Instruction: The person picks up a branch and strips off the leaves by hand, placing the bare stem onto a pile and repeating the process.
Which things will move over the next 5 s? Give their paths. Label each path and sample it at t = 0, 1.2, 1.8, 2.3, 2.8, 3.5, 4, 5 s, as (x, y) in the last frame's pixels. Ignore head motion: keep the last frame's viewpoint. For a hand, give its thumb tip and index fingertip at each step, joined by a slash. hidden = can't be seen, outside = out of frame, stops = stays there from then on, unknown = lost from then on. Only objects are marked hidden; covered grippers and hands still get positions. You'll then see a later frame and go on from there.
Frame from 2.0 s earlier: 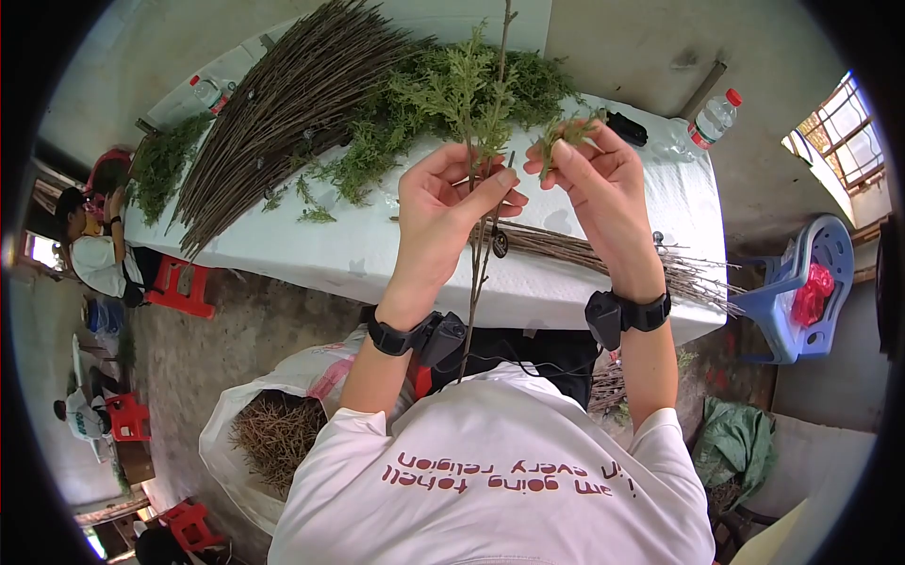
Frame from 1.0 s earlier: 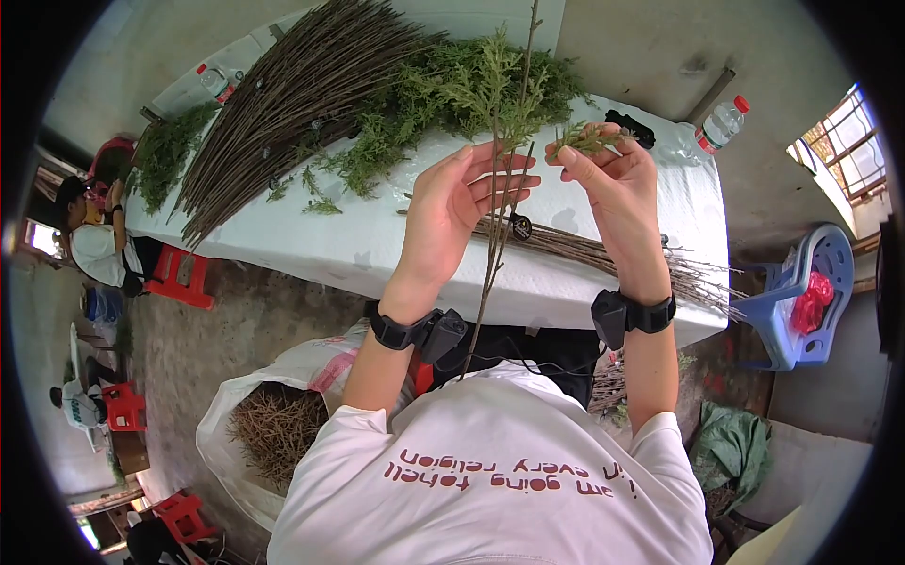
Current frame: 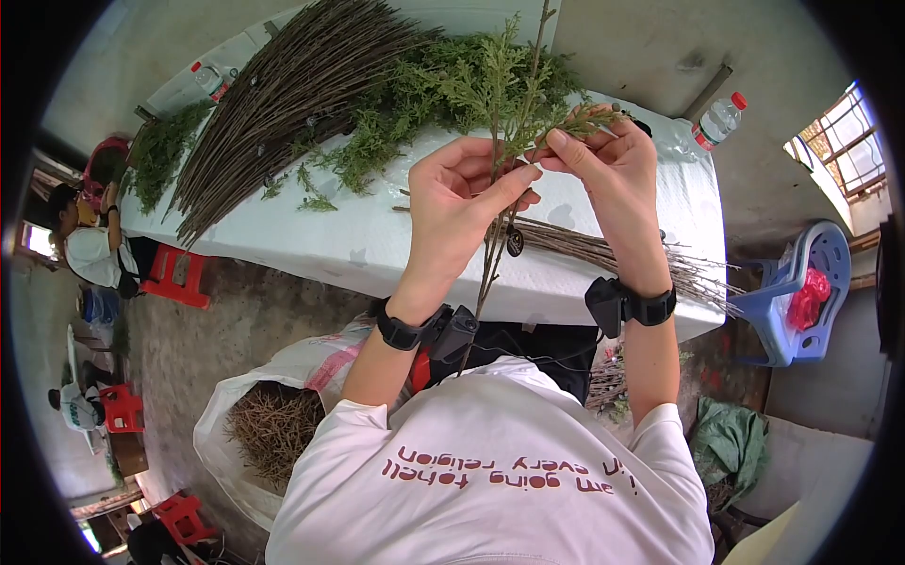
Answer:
forked branch with green foliage and tag: (501, 209) (494, 212) (471, 210) (451, 199) (422, 190) (448, 187) (470, 193) (494, 213)
green cypress sprig: (580, 123) (566, 132) (543, 146) (487, 105) (468, 94) (472, 93) (509, 99) (544, 108)
green cypress sprig: hidden hidden hidden hidden hidden (535, 138) (550, 164) (574, 184)
left hand: (529, 171)/(520, 151) (519, 175)/(501, 154) (495, 171)/(480, 154) (465, 160)/(453, 145) (444, 164)/(429, 152) (456, 176)/(440, 142) (483, 182)/(479, 162) (509, 197)/(512, 190)
right hand: (558, 132)/(559, 119) (530, 149)/(544, 127) (510, 152)/(525, 133) (508, 116)/(509, 97) (509, 120)/(512, 108) (535, 146)/(529, 136) (533, 167)/(518, 159) (555, 191)/(554, 179)

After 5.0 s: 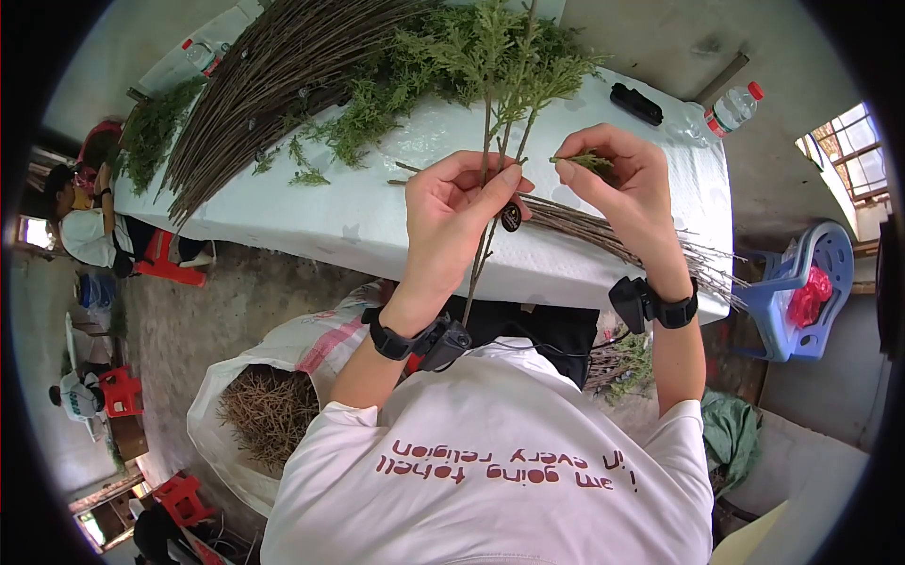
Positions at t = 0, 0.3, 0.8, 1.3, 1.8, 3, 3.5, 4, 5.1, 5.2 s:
green cypress sprig: (556, 78) (574, 88) (584, 98) (587, 102) (589, 102) (608, 114) (588, 107) stops
left hand: (513, 174)/(517, 165) (524, 177)/(532, 172) (531, 185)/(536, 179) (533, 184)/(533, 180) (532, 183)/(533, 180) (542, 192)/(543, 187) (540, 188)/(544, 184) stops
right hand: (564, 169)/(564, 155) (568, 173)/(569, 159) (566, 181)/(565, 167) (565, 180)/(565, 165) (562, 182)/(561, 169) (567, 189)/(566, 183) (566, 180)/(564, 178) (567, 181)/(563, 177) (558, 179)/(554, 173) (558, 179)/(554, 173)

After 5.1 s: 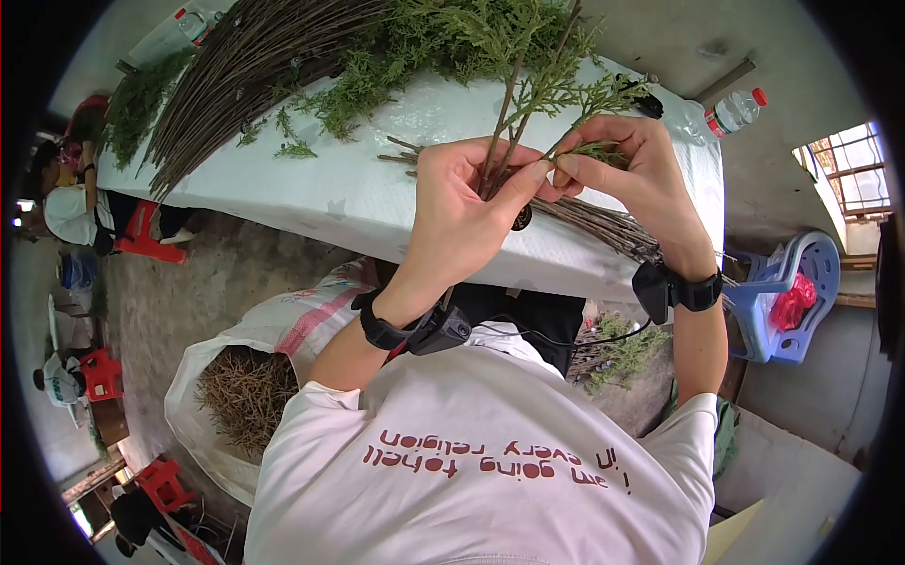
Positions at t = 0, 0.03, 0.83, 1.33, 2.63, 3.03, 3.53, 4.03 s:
forked branch with green foliage and tag: (495, 177) (495, 176) (493, 178) (559, 114) (617, 349) hidden hidden hidden
thin brown forked branch with tag: hidden hidden hidden hidden hidden (585, 199) (585, 199) (619, 197)
left hand: (543, 166)/(551, 167) (543, 165)/(550, 166) (545, 174)/(547, 174) (730, 108)/(710, 93) (422, 74)/(427, 69) (328, 39)/(326, 22) (494, 166)/(496, 149) (506, 149)/(512, 144)
right hand: (567, 161)/(562, 155) (567, 161)/(561, 155) (565, 173)/(556, 162) (561, 262)/(559, 227) (664, 378)/(666, 376) (701, 294)/(702, 285) (653, 256)/(662, 246) (682, 259)/(706, 246)

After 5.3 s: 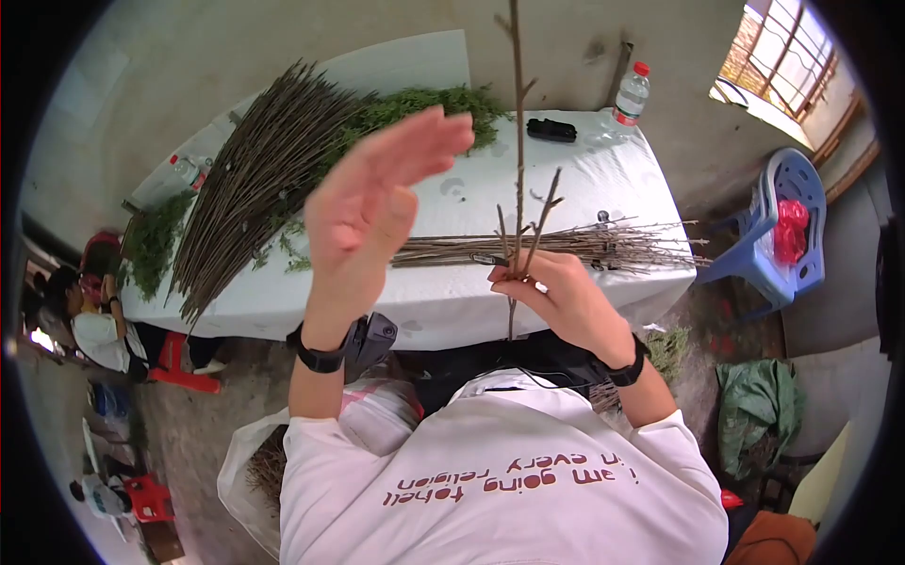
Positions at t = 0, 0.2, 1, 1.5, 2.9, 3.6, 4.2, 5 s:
thin brown forked branch with tag: (519, 212) (483, 234) (411, 245) (462, 265) (469, 251) (475, 239) (475, 246) (497, 262)
green cypress sprig with berry: hidden hidden hidden hidden (499, 154) (524, 192) (516, 211) (531, 183)
left hand: (424, 191)/(438, 121) (394, 140)/(397, 65) (318, 204)/(326, 181) (458, 248)/(459, 238) (464, 221)/(470, 219) (504, 220)/(502, 217) (502, 231)/(504, 227) (504, 239)/(512, 227)
right hand: (509, 284)/(507, 278) (482, 297)/(481, 290) (469, 287)/(466, 278) (487, 161)/(489, 153) (507, 155)/(506, 149) (526, 193)/(524, 181) (512, 227)/(516, 198) (518, 201)/(521, 180)

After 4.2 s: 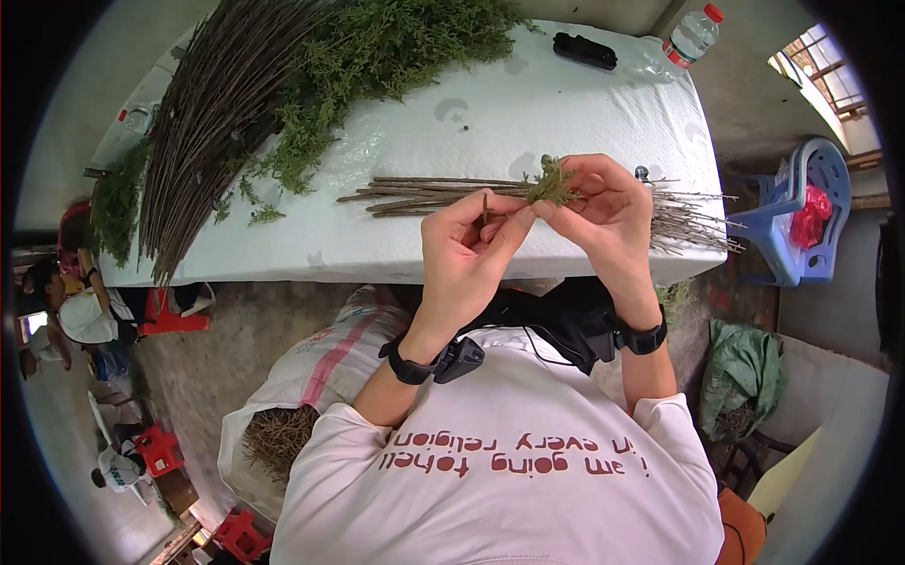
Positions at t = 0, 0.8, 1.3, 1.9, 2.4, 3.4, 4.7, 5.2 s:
thin brown forked branch with tag: (485, 219) (511, 252) (509, 251) (505, 247) (504, 245) (500, 247) (392, 257) (430, 240)
green cypress sprig with berry: (552, 184) (591, 166) (587, 177) (584, 162) (575, 169) (550, 168) (329, 166) (383, 99)
left hand: (528, 213)/(531, 205) (534, 240)/(548, 219) (529, 238)/(543, 214) (524, 237)/(539, 216) (517, 235)/(532, 232) (515, 234)/(524, 235) (371, 220)/(404, 216) (436, 164)/(447, 161)
right hand: (544, 207)/(552, 163) (567, 192)/(574, 153) (572, 186)/(569, 170) (566, 188)/(562, 167) (548, 196)/(552, 170) (524, 200)/(533, 177) (493, 79)/(493, 84) (559, 96)/(553, 109)

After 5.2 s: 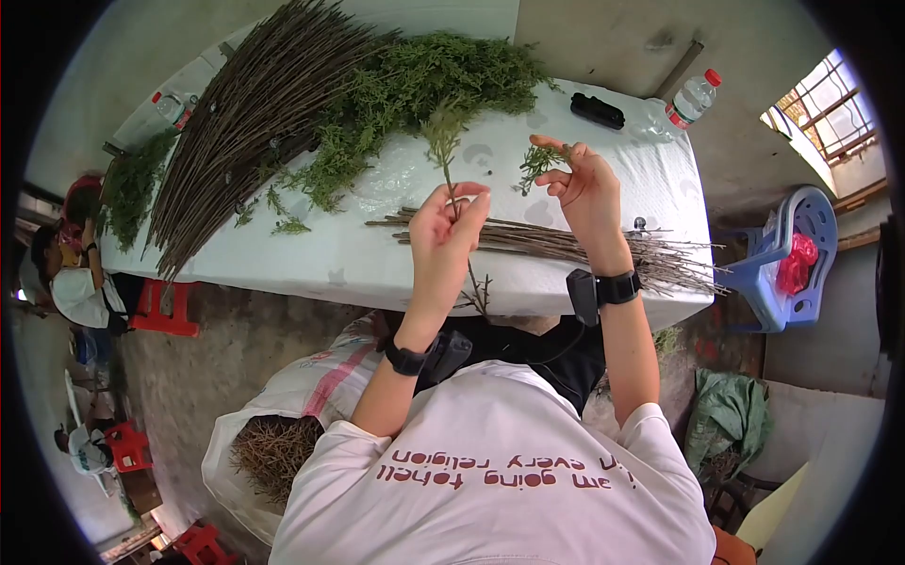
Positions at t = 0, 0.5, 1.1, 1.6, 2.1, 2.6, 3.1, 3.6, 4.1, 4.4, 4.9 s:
thin brown forked branch with tag: (468, 261) (468, 264) (482, 251) (486, 262) (485, 264) (481, 263) (502, 265) (509, 265) (506, 268) (502, 269) (499, 265)
green cypress sprig with berry: (444, 134) (452, 126) (479, 144) (483, 155) (489, 174) (494, 185) (532, 179) (582, 182) (582, 184) (580, 184) (574, 178)
green cypress sprig: (554, 154) (561, 138) (558, 183) (556, 216) (561, 221) (571, 249) (596, 217) (601, 223) (591, 211) (588, 212) (593, 236)
tiny green cypress piece: (530, 172) (523, 206) stops
left hand: (482, 197)/(489, 196) (501, 194)/(497, 198) (505, 195)/(511, 196) (513, 210)/(518, 223) (515, 222)/(520, 249) (514, 231)/(524, 259) (504, 244)/(516, 243) (521, 255)/(529, 252) (520, 258)/(525, 256) (519, 256)/(522, 257) (513, 250)/(512, 257)
right hand: (580, 152)/(575, 162) (604, 146)/(593, 152) (593, 165)/(579, 176) (536, 239)/(550, 200) (532, 250)/(546, 205) (536, 245)/(538, 230) (559, 228)/(567, 212) (560, 236)/(568, 215) (556, 226)/(562, 195) (554, 225)/(553, 200) (548, 233)/(560, 215)

